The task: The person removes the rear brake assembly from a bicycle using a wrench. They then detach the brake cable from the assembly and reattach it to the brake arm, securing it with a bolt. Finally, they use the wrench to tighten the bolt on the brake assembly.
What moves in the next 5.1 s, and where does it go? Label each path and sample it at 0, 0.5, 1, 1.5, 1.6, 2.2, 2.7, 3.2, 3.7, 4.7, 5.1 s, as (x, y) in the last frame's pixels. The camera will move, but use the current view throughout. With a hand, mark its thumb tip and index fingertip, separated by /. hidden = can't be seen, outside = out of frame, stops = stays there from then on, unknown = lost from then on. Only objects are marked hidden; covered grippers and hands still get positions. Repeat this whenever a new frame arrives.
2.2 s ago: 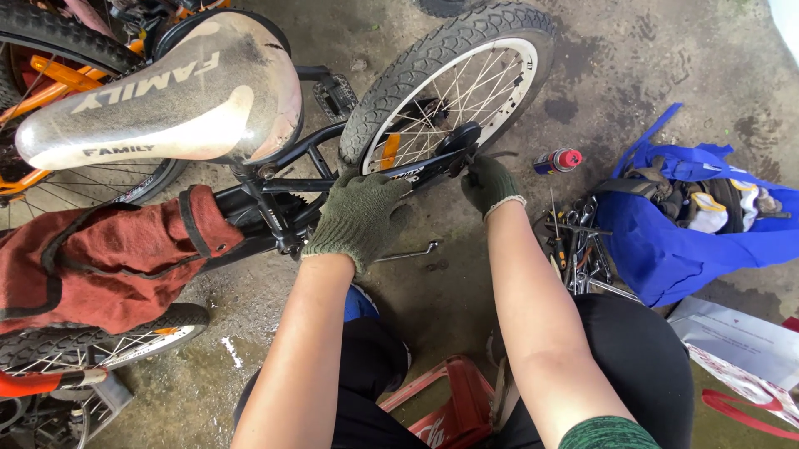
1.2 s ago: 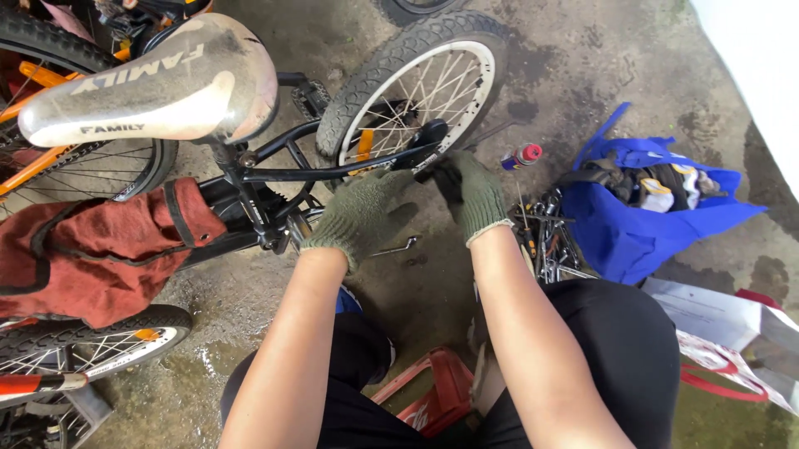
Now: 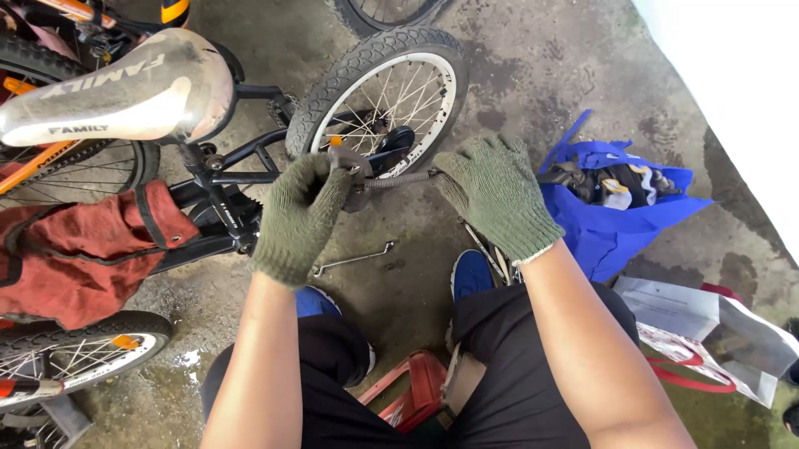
metal kickstand with spring and mounting plate: (399, 180) (392, 188) (362, 195) (352, 212) (351, 214) (353, 218) (357, 218) (352, 215) (356, 218) (365, 179) (360, 188)
left hand: (354, 175)/(360, 168) (342, 150)/(359, 160) (286, 128)/(312, 134) (292, 131)/(317, 133) (297, 125)/(321, 133) (277, 127)/(314, 176) (285, 125)/(323, 170) (266, 130)/(301, 186) (261, 138)/(302, 191) (313, 134)/(308, 107) (286, 138)/(264, 97)
right hand: (439, 181)/(439, 162) (428, 183)/(431, 162) (393, 213)/(414, 209) (369, 263)/(371, 263) (370, 261)/(366, 254) (368, 265)/(364, 267) (358, 267)/(364, 254) (360, 249)/(362, 241) (364, 257)/(359, 255) (392, 207)/(393, 197) (394, 219)/(393, 190)

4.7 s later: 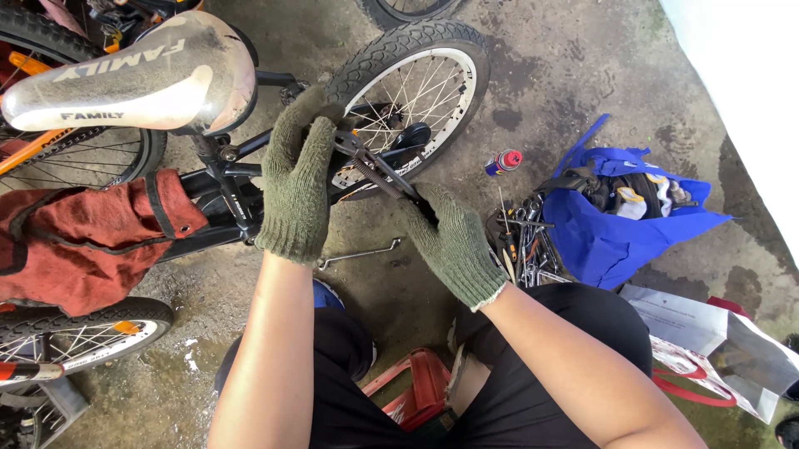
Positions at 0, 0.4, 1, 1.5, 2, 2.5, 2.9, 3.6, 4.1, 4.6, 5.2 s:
metal kickstand with spring and mounting plate: (385, 173) (379, 182) (388, 171) (385, 179) (392, 179) (385, 187) (387, 186) (393, 185) (392, 202) (377, 202) (376, 208)
left hand: (336, 125)/(331, 96) (309, 127)/(286, 83) (334, 129)/(337, 115) (343, 134)/(348, 123) (337, 139)/(344, 130) (329, 136)/(342, 141) (341, 140)/(345, 144) (337, 136)/(343, 149) (329, 121)/(348, 132) (291, 127)/(329, 174) (302, 122)/(339, 154)
right hand: (410, 203)/(410, 192) (411, 215)/(412, 186) (419, 207)/(422, 185) (406, 217)/(405, 183) (414, 212)/(415, 181) (398, 222)/(406, 205) (408, 217)/(409, 190) (413, 214)/(417, 188) (406, 227)/(413, 214) (377, 229)/(375, 216) (389, 231)/(397, 218)

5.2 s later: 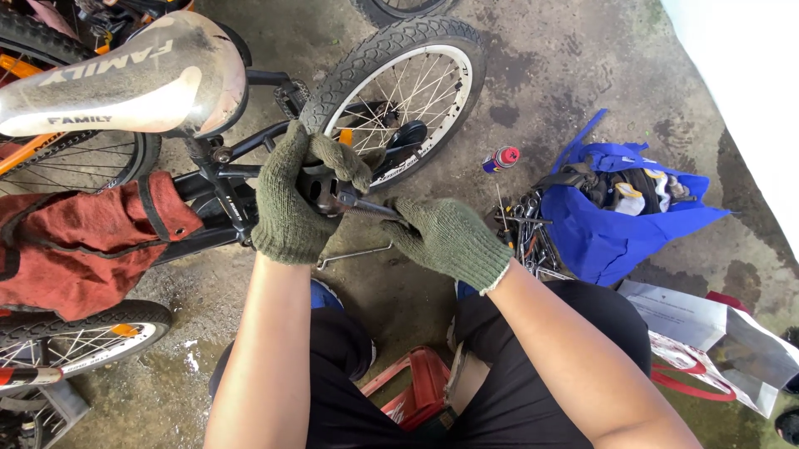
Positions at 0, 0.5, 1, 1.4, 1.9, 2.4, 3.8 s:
metal kickstand with spring and mounting plate: (372, 208) (382, 205) (389, 204) (378, 210) (378, 219) (359, 207) (373, 206)
left hand: (295, 122)/(334, 155) (306, 121)/(347, 151) (374, 188)/(374, 150) (354, 157)/(356, 163) (342, 130)/(354, 162) (260, 127)/(304, 151) (312, 133)/(345, 159)
right hand: (385, 231)/(393, 217) (384, 227)/(393, 219) (409, 225)/(423, 244) (407, 230)/(413, 236) (410, 239)/(401, 234) (372, 227)/(375, 247) (365, 233)/(372, 193)

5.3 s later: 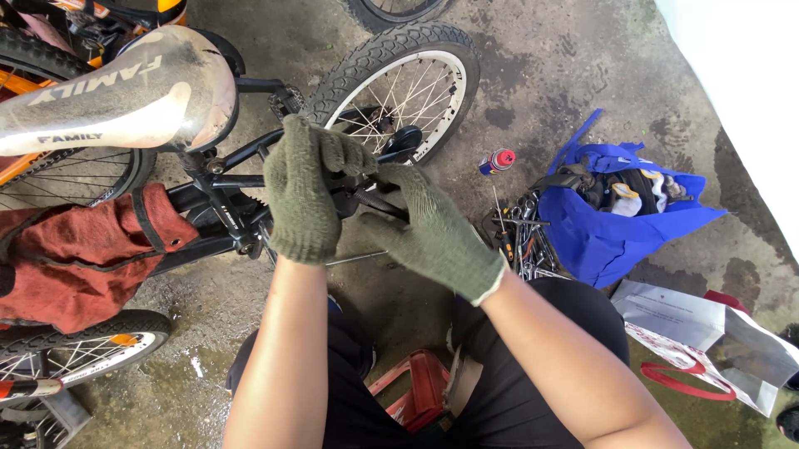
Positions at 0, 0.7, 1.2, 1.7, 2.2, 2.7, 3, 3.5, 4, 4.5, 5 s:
metal kickstand with spring and mounting plate: (377, 202) (394, 158) (374, 185) (351, 221) (347, 216) (355, 214) (358, 214) (355, 216) (379, 190) (379, 191) (384, 183)
left hand: (298, 117)/(345, 160) (347, 123)/(340, 88) (328, 127)/(329, 88) (259, 124)/(321, 159) (277, 123)/(313, 165) (300, 132)/(317, 137) (297, 129)/(317, 134) (299, 133)/(318, 139) (329, 126)/(357, 116) (349, 143)/(350, 122) (346, 142)/(350, 119)
right hand: (366, 232)/(379, 179) (409, 211)/(413, 151) (366, 218)/(375, 201) (339, 251)/(346, 211) (377, 242)/(361, 209) (385, 237)/(369, 208) (377, 238)/(365, 211) (378, 240)/(366, 209) (393, 206)/(381, 201) (399, 206)/(384, 224) (397, 204)/(386, 188)

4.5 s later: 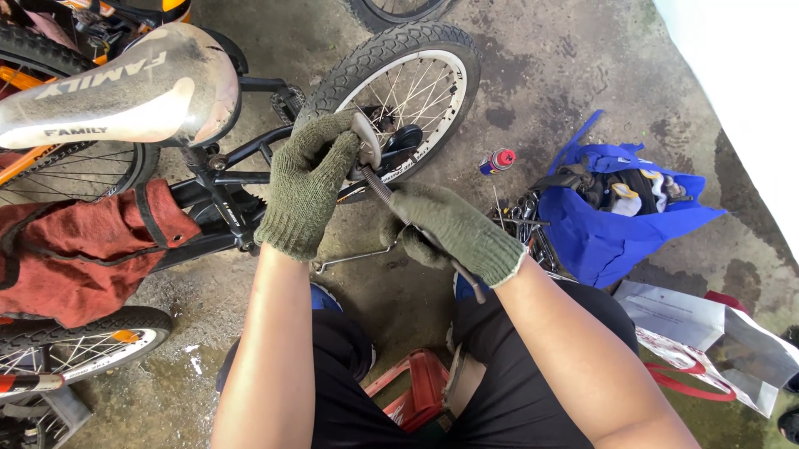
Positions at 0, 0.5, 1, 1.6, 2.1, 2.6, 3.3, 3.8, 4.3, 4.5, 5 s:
metal kickstand with spring and mounting plate: (381, 188) (386, 181) (390, 169) (408, 204) (420, 216) (419, 220) (419, 219) (418, 219) (419, 235) (417, 238) (411, 248)
left hand: (352, 140)/(353, 120) (349, 140)/(353, 117) (341, 161)/(341, 133) outside (320, 441)/(358, 408) (321, 433)/(358, 399) (323, 432)/(363, 398) (326, 433)/(365, 396) (320, 417)/(355, 364) (302, 394)/(338, 343) (283, 377)/(323, 326)
right hand: (401, 203)/(386, 221) (399, 202)/(388, 186) (393, 198)/(389, 173) (407, 236)/(395, 207) (417, 254)/(406, 206) (416, 255)/(404, 216) (415, 252)/(406, 212) (415, 254)/(407, 212) (412, 253)/(406, 219) (411, 256)/(404, 223) (405, 265)/(397, 235)

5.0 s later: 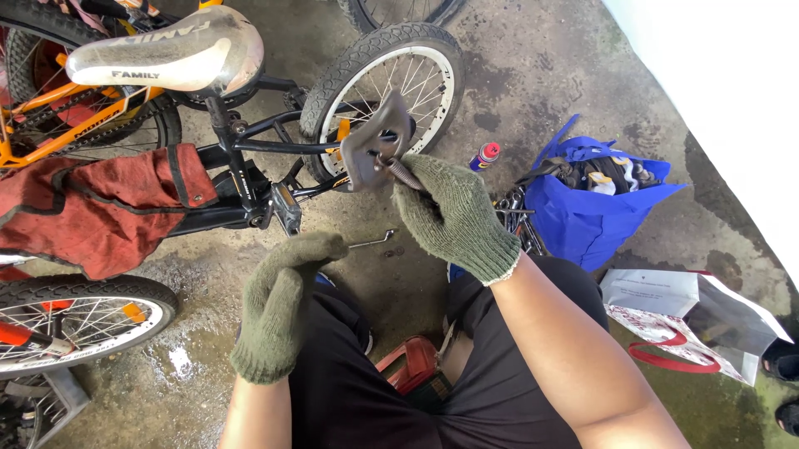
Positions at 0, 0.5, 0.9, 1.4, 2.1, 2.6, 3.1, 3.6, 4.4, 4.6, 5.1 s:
metal kickstand with spring and mounting plate: (406, 176) (386, 208) (381, 200) (365, 188) (361, 192) (363, 192) (374, 185) (368, 187) (384, 182) (395, 168) (404, 179)
left hand: (295, 272)/(329, 243) (364, 161)/(381, 180) (334, 145)/(367, 173) (307, 137)/(343, 149) (331, 147)/(324, 133) (302, 137)/(334, 145) (302, 124)/(336, 130) (300, 125)/(334, 140) (289, 116)/(347, 121) (313, 117)/(363, 101) (375, 125)/(379, 104)
right hand: (401, 193)/(395, 164) (384, 225)/(380, 199) (382, 215)/(384, 191) (367, 220)/(371, 186) (366, 226)/(360, 188) (348, 225)/(367, 175) (360, 211)/(368, 152) (373, 208)/(361, 163) (364, 203)/(371, 160) (382, 187)/(382, 161) (411, 167)/(397, 168)

